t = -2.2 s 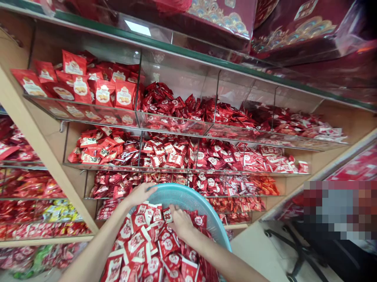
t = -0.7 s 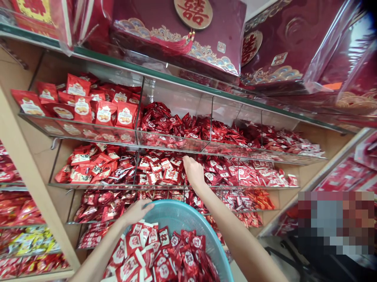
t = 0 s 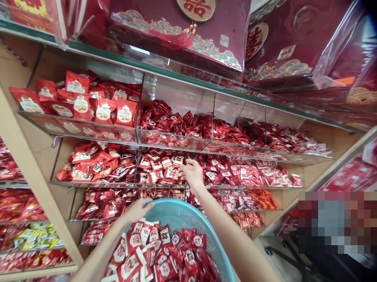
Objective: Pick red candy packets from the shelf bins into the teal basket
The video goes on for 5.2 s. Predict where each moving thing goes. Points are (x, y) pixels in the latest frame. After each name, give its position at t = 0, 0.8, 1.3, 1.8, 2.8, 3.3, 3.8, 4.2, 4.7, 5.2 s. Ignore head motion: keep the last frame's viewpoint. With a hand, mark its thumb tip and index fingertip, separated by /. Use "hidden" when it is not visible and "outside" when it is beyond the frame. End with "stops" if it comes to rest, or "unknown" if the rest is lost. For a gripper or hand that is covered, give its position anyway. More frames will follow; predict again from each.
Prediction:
teal plastic basket: (168, 254) (168, 255) (167, 265) (165, 261) (168, 252) (168, 254) (165, 255) (165, 257) (165, 258) (166, 255)
red and white candy packet: (178, 162) (179, 165) (172, 218) (169, 227) (163, 231) (163, 231) (163, 231) (163, 231) (163, 231) hidden
red and white candy packet: hidden hidden hidden hidden hidden (184, 164) (183, 206) (182, 214) (177, 221) (165, 232)
right hand: (181, 163)/(186, 160) (178, 173)/(181, 171) (180, 224)/(180, 227) (175, 231)/(174, 232) unknown

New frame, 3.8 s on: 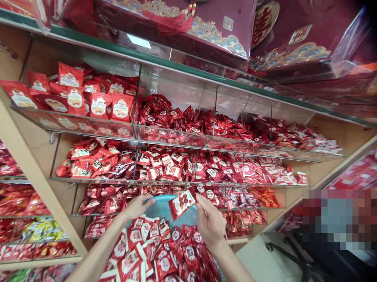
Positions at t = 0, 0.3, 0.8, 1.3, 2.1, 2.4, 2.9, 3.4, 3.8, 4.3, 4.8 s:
teal plastic basket: (165, 251) (165, 252) (164, 253) (166, 250) (167, 245) (167, 243) (167, 245) (166, 247) (166, 254) (166, 250) (167, 247)
red and white candy packet: (182, 204) (181, 212) (177, 218) (164, 228) (163, 228) (163, 228) (163, 228) (163, 228) (163, 228) (163, 228) hidden
red and white candy packet: hidden hidden hidden hidden hidden hidden hidden (189, 192) (167, 206) (169, 219) (168, 223)
right hand: (198, 206)/(197, 197) (196, 213)/(195, 203) (183, 217)/(181, 215) (170, 228)/(170, 229) (176, 151)/(174, 152) (175, 151)/(173, 151) (178, 153)/(176, 152) (197, 182)/(193, 177) (181, 202)/(177, 203) (175, 222)/(171, 223) (156, 165)/(158, 163)

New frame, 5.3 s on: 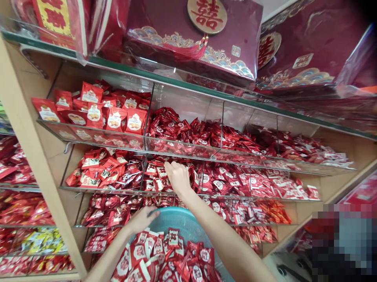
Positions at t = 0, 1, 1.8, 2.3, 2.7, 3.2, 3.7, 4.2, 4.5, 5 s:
teal plastic basket: (172, 259) hidden (173, 264) (172, 262) (173, 263) (173, 275) (171, 271) (175, 258) stops
red and white candy packet: hidden (185, 226) (174, 236) (174, 236) (174, 236) (174, 236) hidden hidden hidden hidden
red and white candy packet: hidden hidden hidden hidden (168, 170) (187, 215) (172, 234) stops
right hand: (167, 167)/(165, 166) (195, 230)/(190, 222) (170, 181)/(171, 185) (154, 173)/(166, 170) (164, 175)/(172, 175) (192, 221)/(189, 208) (179, 230)/(171, 228) (170, 167)/(171, 167) (168, 156)/(172, 158) (173, 155)/(171, 155)

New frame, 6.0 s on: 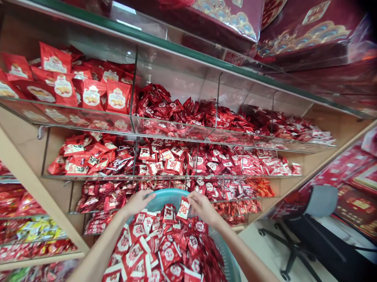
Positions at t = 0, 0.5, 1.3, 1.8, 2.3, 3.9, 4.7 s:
teal plastic basket: (170, 247) (168, 243) (171, 237) (172, 236) (173, 233) hidden (172, 243)
red and white candy packet: (184, 208) (180, 215) (179, 216) (179, 216) (179, 216) (179, 211) (178, 214)
right hand: (189, 198)/(189, 203) (181, 203)/(180, 207) (169, 144)/(168, 136) (167, 143)/(167, 135) (170, 142)/(169, 137) (187, 223)/(181, 213) (183, 215)/(182, 214)

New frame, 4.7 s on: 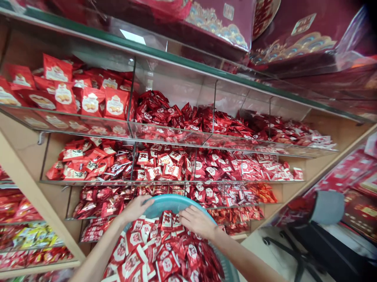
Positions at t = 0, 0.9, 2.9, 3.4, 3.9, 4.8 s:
teal plastic basket: (169, 251) (169, 245) (169, 253) (167, 257) (164, 260) (167, 256)
red and white candy packet: hidden hidden (186, 198) (189, 207) (163, 211) (159, 212)
right hand: (182, 222)/(180, 221) (172, 163)/(167, 158) (199, 203)/(197, 213) (198, 201)/(197, 203) (162, 204)/(163, 203) (156, 217)/(158, 207)

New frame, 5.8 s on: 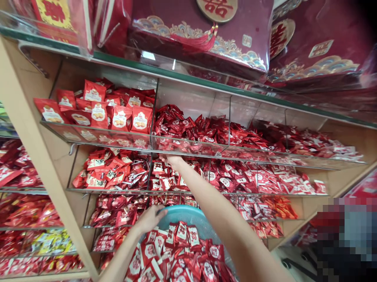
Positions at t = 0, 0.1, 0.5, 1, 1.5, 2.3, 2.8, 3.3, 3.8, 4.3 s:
teal plastic basket: (181, 259) (181, 257) (181, 259) (182, 267) (183, 276) (184, 278) (184, 271) (186, 263) (185, 260) (183, 255)
red and white candy packet: hidden hidden hidden (182, 180) (186, 217) (198, 241) (187, 228) (183, 228) stops

